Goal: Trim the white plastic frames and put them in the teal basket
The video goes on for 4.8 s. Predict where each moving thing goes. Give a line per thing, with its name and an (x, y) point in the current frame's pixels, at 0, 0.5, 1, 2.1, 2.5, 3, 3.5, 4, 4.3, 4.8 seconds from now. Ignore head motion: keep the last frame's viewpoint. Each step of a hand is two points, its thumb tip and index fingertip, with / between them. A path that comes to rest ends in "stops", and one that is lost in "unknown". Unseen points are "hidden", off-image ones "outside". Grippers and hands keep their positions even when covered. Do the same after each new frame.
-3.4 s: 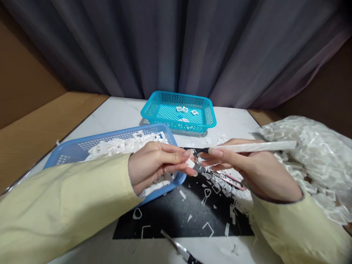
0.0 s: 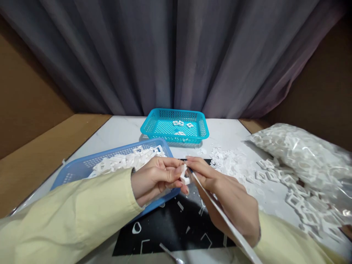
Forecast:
knife with white-wrapped handle: (223, 215) (261, 193) (252, 200) (269, 170) (270, 183) (266, 179) (253, 197) (247, 201) (245, 206) (243, 206)
left hand: (188, 171)/(190, 173) (192, 171)/(192, 176) (190, 170)/(190, 172) (193, 177)/(191, 178) (191, 173)/(191, 172) (189, 172)/(188, 177) (188, 171)/(185, 175) stops
right hand: (201, 187)/(187, 180) (208, 174)/(207, 181) (203, 180)/(200, 185) (218, 157)/(218, 154) (209, 180)/(215, 170) (215, 166)/(211, 171) (203, 182)/(198, 186) (202, 182)/(198, 187) (200, 182)/(196, 187) (200, 181)/(195, 187)

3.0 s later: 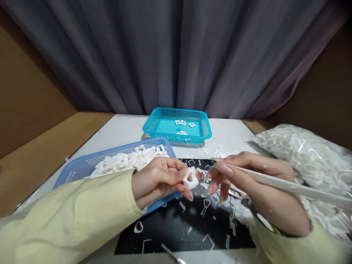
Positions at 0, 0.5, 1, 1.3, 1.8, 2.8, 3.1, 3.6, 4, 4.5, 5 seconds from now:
knife with white-wrapped handle: (278, 183) (262, 202) (255, 206) (253, 211) (251, 211) (234, 214) (227, 218) (255, 209) (270, 201) (257, 215) (236, 219)
left hand: (193, 174)/(192, 178) (192, 173)/(189, 177) (191, 173)/(188, 174) (190, 172)/(188, 173) (189, 172)/(189, 172) (192, 172)/(189, 171) (193, 172)/(190, 171) (196, 178)/(193, 179) (194, 174)/(192, 178) (194, 173)/(189, 176) (195, 174)/(189, 175)
right hand: (221, 168)/(217, 173) (208, 184)/(203, 188) (207, 184)/(203, 189) (205, 184)/(201, 189) (205, 183)/(200, 189) (203, 184)/(195, 186) (200, 187)/(192, 183) (211, 175)/(206, 177) (214, 182)/(206, 186) (208, 189)/(199, 190) (204, 185)/(200, 190)

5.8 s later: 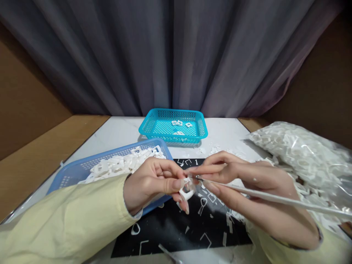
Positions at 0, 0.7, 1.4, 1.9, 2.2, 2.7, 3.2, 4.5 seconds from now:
white plastic frame: (187, 188) (185, 184) (181, 166) (186, 168) (183, 175) (181, 177) (181, 176) (179, 173)
knife with white-wrapped handle: (267, 197) (265, 202) (235, 171) (242, 216) (246, 210) (249, 212) (253, 208) (220, 246)
left hand: (189, 186)/(187, 184) (189, 179)/(186, 179) (185, 173)/(181, 171) (192, 174)/(182, 169) (190, 165)/(187, 171) (190, 163)/(184, 176) (188, 166)/(184, 176) (183, 171)/(187, 171)
right hand: (210, 188)/(204, 193) (207, 185)/(199, 193) (199, 170)/(199, 178) (200, 183)/(189, 184) (200, 184)/(193, 186) (199, 185)/(194, 188) (200, 184)/(198, 188) (194, 192)/(183, 183)

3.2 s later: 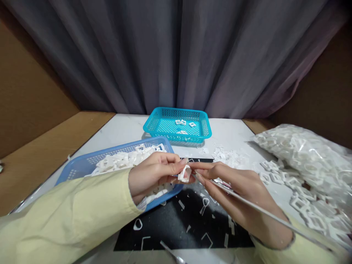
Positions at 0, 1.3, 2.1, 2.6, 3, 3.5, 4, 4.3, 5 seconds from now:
white plastic frame: (185, 174) (183, 171) (183, 173) (183, 174) (182, 178) (179, 180) (182, 186) stops
knife with white-wrapped handle: (259, 209) (223, 244) (251, 204) (250, 208) (249, 190) (235, 205) (269, 211) (249, 221) (232, 220)
pink-handled thread snips: (224, 186) (224, 186) (224, 186) (224, 186) (224, 186) (220, 187) (235, 175) (213, 190) (204, 189)
left hand: (192, 164)/(188, 174) (187, 169)/(191, 169) (190, 165)/(188, 174) (191, 164)/(190, 175) (193, 167)/(191, 176) (192, 169)/(189, 178) (195, 176)/(187, 187) (197, 177)/(185, 188) (196, 177)/(187, 190)
right hand: (204, 182)/(202, 186) (198, 190)/(187, 181) (205, 182)/(205, 185) (205, 183)/(205, 188) (227, 166)/(219, 156) (220, 189)/(224, 188) (243, 186)/(236, 172) (222, 198)/(215, 175) (214, 200)/(206, 176)

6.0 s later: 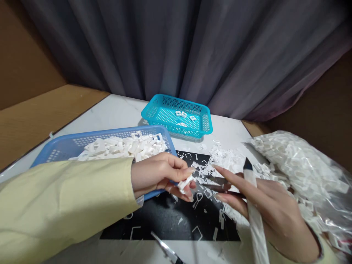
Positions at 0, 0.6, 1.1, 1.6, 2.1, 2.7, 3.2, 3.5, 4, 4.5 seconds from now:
white plastic frame: (185, 183) (184, 193) stops
knife with white-wrapped handle: (255, 216) (251, 214) (243, 212) stops
pink-handled thread snips: (224, 187) (206, 189) (201, 189) stops
left hand: (201, 173)/(196, 185) (200, 186)/(193, 200) (198, 191)/(195, 201) (198, 190)/(193, 200) (199, 191)/(193, 199) (201, 188)/(192, 198) (204, 187)/(184, 195) (201, 191)/(185, 195) (200, 195)/(189, 199) (195, 198)/(189, 199)
right hand: (225, 196)/(219, 169) (212, 198)/(203, 185) (210, 199)/(202, 185) (209, 199)/(201, 186) (207, 200)/(198, 186) (207, 199)/(199, 185) (207, 199)/(198, 186) (206, 199)/(197, 186) (205, 199)/(194, 189) (206, 201)/(196, 190)

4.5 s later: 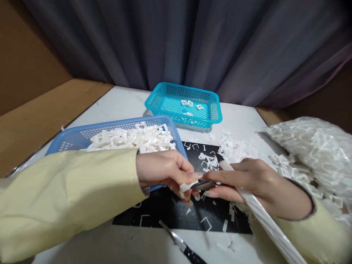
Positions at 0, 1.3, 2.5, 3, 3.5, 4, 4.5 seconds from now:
white plastic frame: (188, 187) (187, 187) (187, 187) (187, 187) (190, 167) (191, 96) (191, 106)
knife with white-wrapped handle: (261, 213) (262, 212) (259, 213) (250, 214) (278, 202) (247, 179) (261, 186)
pink-handled thread snips: (208, 185) (209, 183) (208, 185) (206, 187) (231, 166) (229, 174) (227, 175)
left hand: (204, 193)/(196, 194) (201, 190)/(193, 191) (205, 191)/(197, 196) (211, 185)/(197, 195) (206, 161)/(198, 176) (196, 91)/(190, 88) (159, 144)/(163, 137)
right hand: (216, 196)/(204, 184) (216, 194)/(206, 181) (217, 196)/(205, 181) (211, 196)/(203, 182) (237, 180)/(229, 168) (234, 165)/(235, 148) (247, 166)/(245, 155)

